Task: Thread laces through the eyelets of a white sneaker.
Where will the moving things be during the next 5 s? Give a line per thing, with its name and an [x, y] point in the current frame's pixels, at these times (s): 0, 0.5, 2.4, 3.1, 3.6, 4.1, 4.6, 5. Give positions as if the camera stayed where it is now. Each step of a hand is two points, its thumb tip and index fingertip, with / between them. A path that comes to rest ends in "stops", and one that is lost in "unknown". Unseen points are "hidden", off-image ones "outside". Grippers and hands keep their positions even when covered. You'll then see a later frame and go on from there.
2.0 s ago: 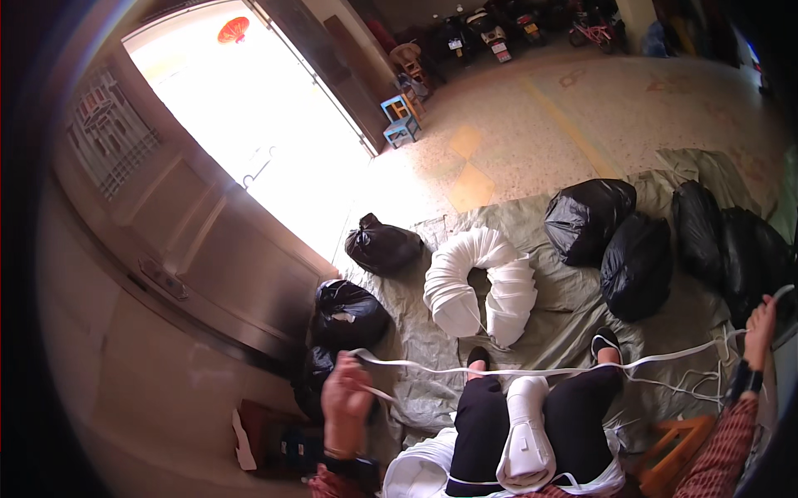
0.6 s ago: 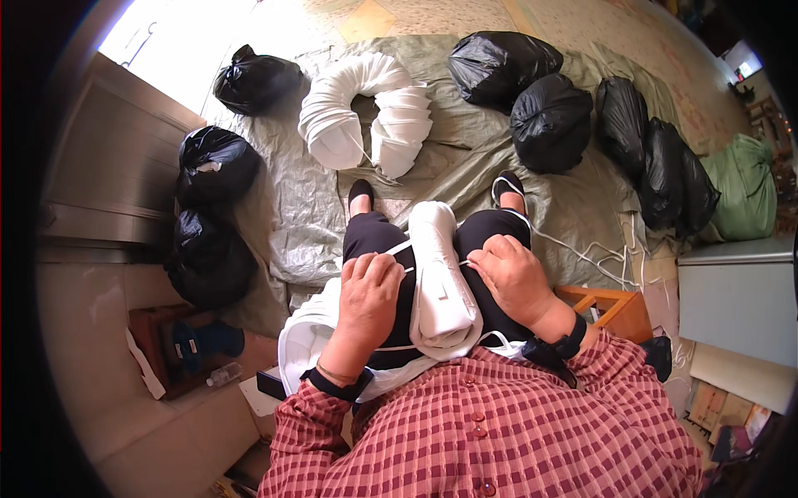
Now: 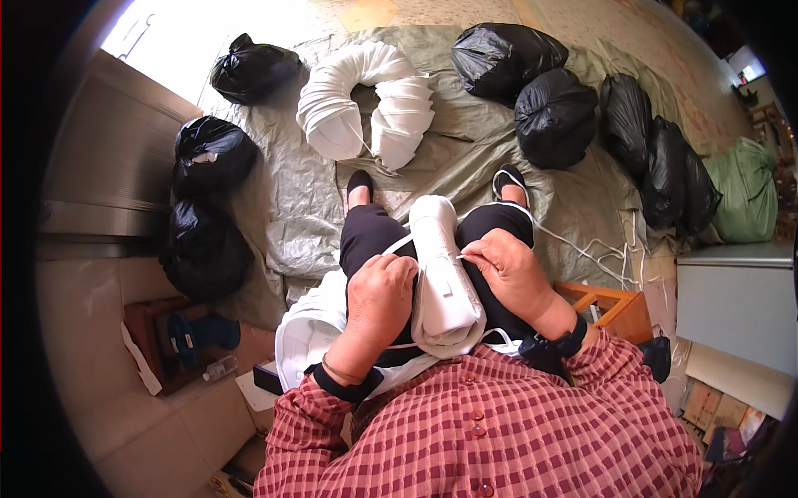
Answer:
white shoelace: [399, 244] [400, 236] [405, 237] [468, 238] [473, 238] [483, 230] [490, 224] [492, 226]
left hand: [412, 268]/[413, 270] [412, 261]/[410, 266] [419, 307]/[399, 308] [416, 271]/[408, 266] [417, 278]/[410, 269] [433, 278]/[424, 272] [435, 276]/[438, 272] [406, 258]/[410, 252]
right hand: [471, 259]/[471, 252] [461, 265]/[455, 257] [452, 304]/[471, 291] [444, 296]/[436, 275] [444, 292]/[445, 280] [439, 267]/[442, 263] [462, 270]/[464, 255] [449, 272]/[455, 259]

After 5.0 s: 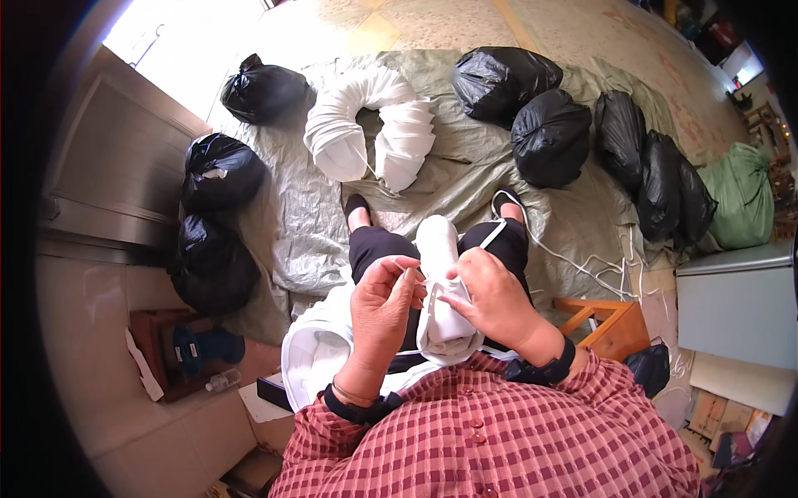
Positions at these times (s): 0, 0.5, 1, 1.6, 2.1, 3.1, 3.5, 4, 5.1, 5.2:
white sneaker upper: [444, 286] [445, 273] [435, 259] [451, 260] [442, 274] [450, 283] [447, 291] [445, 287] [446, 277] [445, 278]
white shoelace: [487, 239] [486, 234] [481, 244] [484, 250] [457, 278] [406, 268] [332, 245] [281, 230] [427, 290] [426, 290]
left hand: [409, 270]/[412, 264] [435, 264]/[437, 262] [432, 276]/[434, 273] [459, 282]/[459, 269] [444, 299]/[450, 302] [285, 189]/[290, 171] unknown
right hand: [448, 283]/[455, 271] [460, 271]/[447, 267] [438, 296]/[442, 288] [465, 289]/[462, 285] [453, 235]/[454, 226] [435, 290]/[428, 236] [425, 297]/[419, 266] [440, 312]/[441, 308] [461, 277]/[461, 268] [461, 277]/[460, 268]

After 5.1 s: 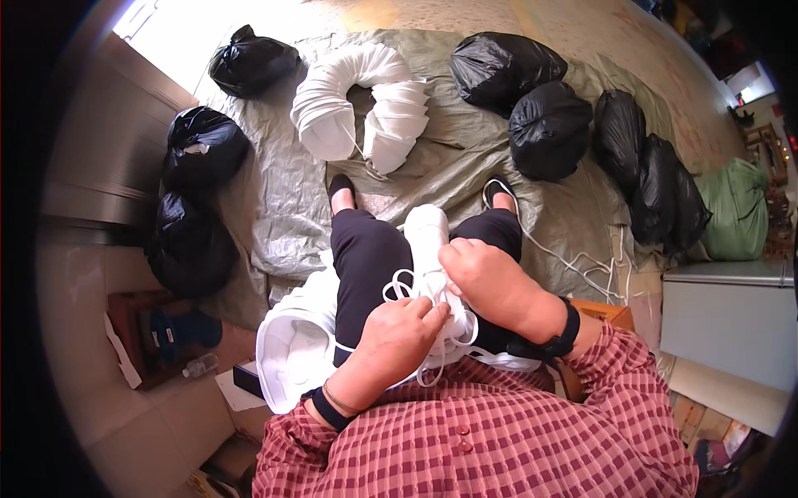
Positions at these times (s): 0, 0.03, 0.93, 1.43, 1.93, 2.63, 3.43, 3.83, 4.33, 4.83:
white sneaker upper: [433, 274] [430, 275] [415, 266] [409, 267] [414, 262] [427, 261] [420, 298] [423, 312] stops
white shoelace: [411, 286] [411, 287] [409, 278] [409, 278] [417, 290] [415, 281] [443, 316] [450, 304] [462, 223] [516, 253]
left hand: [432, 327]/[440, 309] [433, 327]/[440, 310] [440, 315]/[452, 293] [438, 316]/[451, 294] [424, 330]/[438, 312] [433, 320]/[444, 303] [474, 367]/[470, 358] [459, 365]/[469, 347] [469, 302]/[462, 264] [421, 345]/[415, 355]
right hand: [449, 274]/[450, 265] [449, 275]/[449, 265] [446, 267]/[438, 254] [439, 253]/[437, 246] [451, 258]/[452, 255] [454, 265]/[454, 258] [428, 253]/[421, 228] [437, 293]/[427, 289] [487, 199]/[456, 212] [611, 195]/[601, 203]

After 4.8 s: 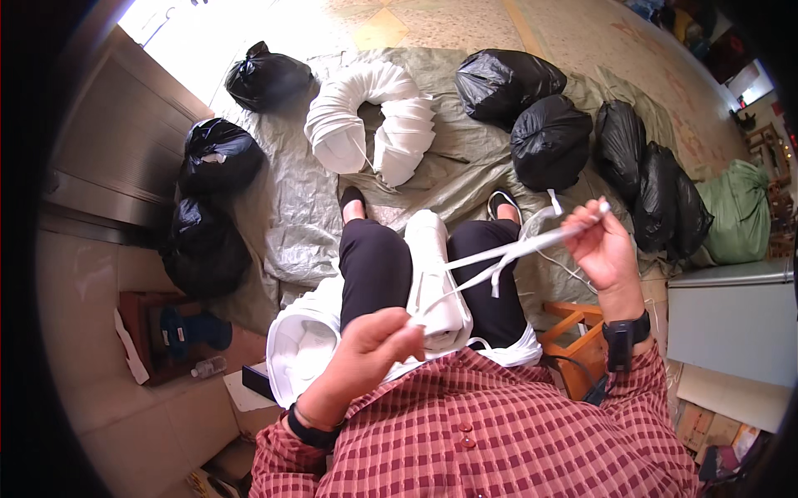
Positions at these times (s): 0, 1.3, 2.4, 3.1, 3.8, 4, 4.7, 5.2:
white shoelace: [511, 250] [419, 290] [439, 274] [427, 286] [432, 280] [435, 277] [431, 268] [427, 262]
left hand: [423, 333]/[418, 345] [424, 300]/[415, 292] [285, 290]/[284, 278] [196, 272]/[202, 266] [400, 287]/[400, 290] [405, 286]/[407, 288] [426, 295]/[419, 290] [425, 292]/[430, 272]
right hand: [602, 197]/[593, 204] [412, 258]/[412, 272] [658, 202]/[654, 204] [480, 288]/[476, 283] [467, 285]/[464, 281] [463, 283]/[462, 279] [457, 280]/[462, 279] [456, 281]/[453, 276]

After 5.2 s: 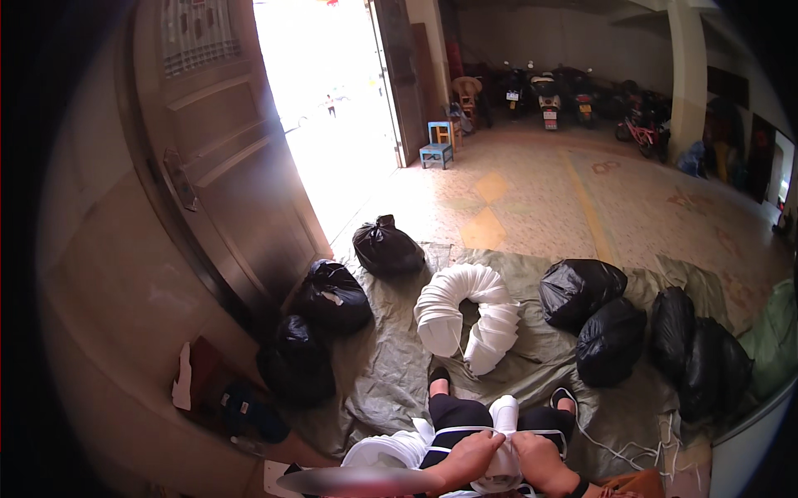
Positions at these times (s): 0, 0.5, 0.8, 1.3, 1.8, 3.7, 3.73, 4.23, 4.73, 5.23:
white shoelace: [496, 431] [511, 437] [512, 441] [477, 427] [501, 433] [477, 481] [477, 481] [468, 472] stops
left hand: [490, 452]/[497, 439] [500, 448]/[502, 444] [511, 440]/[510, 436] [506, 443]/[507, 441] [505, 443]/[508, 437] [494, 444]/[492, 438] [494, 444]/[491, 438] [495, 438]/[491, 422] [492, 439]/[489, 437] [485, 439]/[485, 434]
right hand: [516, 446]/[515, 442] [521, 445]/[521, 443] [517, 435]/[514, 433] [515, 442]/[520, 424] [512, 442]/[521, 423] [494, 488]/[488, 478] [494, 488]/[487, 478] [487, 486]/[483, 474] stops

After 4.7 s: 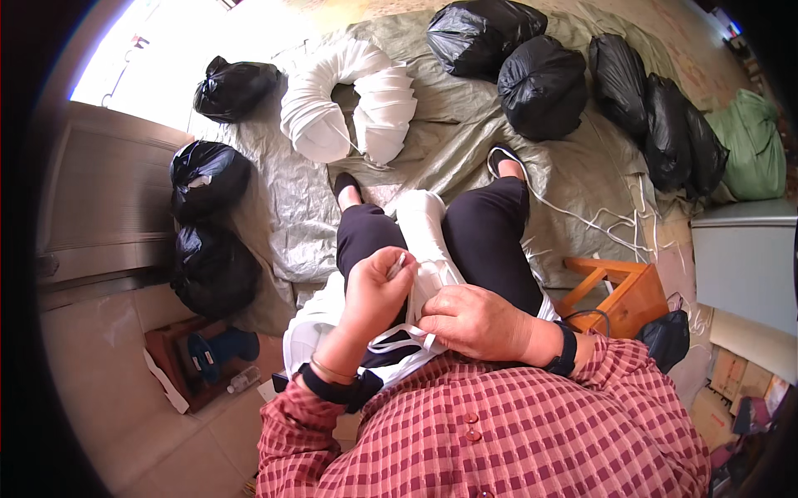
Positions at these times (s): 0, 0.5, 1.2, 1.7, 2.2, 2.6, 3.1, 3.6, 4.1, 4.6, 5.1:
white shoelace: [404, 330] [406, 333] [412, 315] [416, 328] [428, 322] [434, 372] [459, 350] [460, 307] [461, 300] stops
left hand: [416, 266]/[413, 265] [408, 269]/[404, 263] [402, 270]/[390, 255] [411, 269]/[408, 269] [417, 260]/[407, 269] [448, 334]/[458, 304] [450, 336]/[456, 318] [456, 335]/[463, 315] stops
right hand: [436, 339]/[422, 326] [432, 338]/[422, 327] [433, 339]/[423, 327] [434, 340]/[429, 330] [451, 377]/[445, 373] [463, 372]/[439, 372] [448, 261]/[449, 249] [447, 270]/[457, 274] [452, 254]/[461, 261] [445, 272]/[437, 252] [460, 263]/[444, 245]

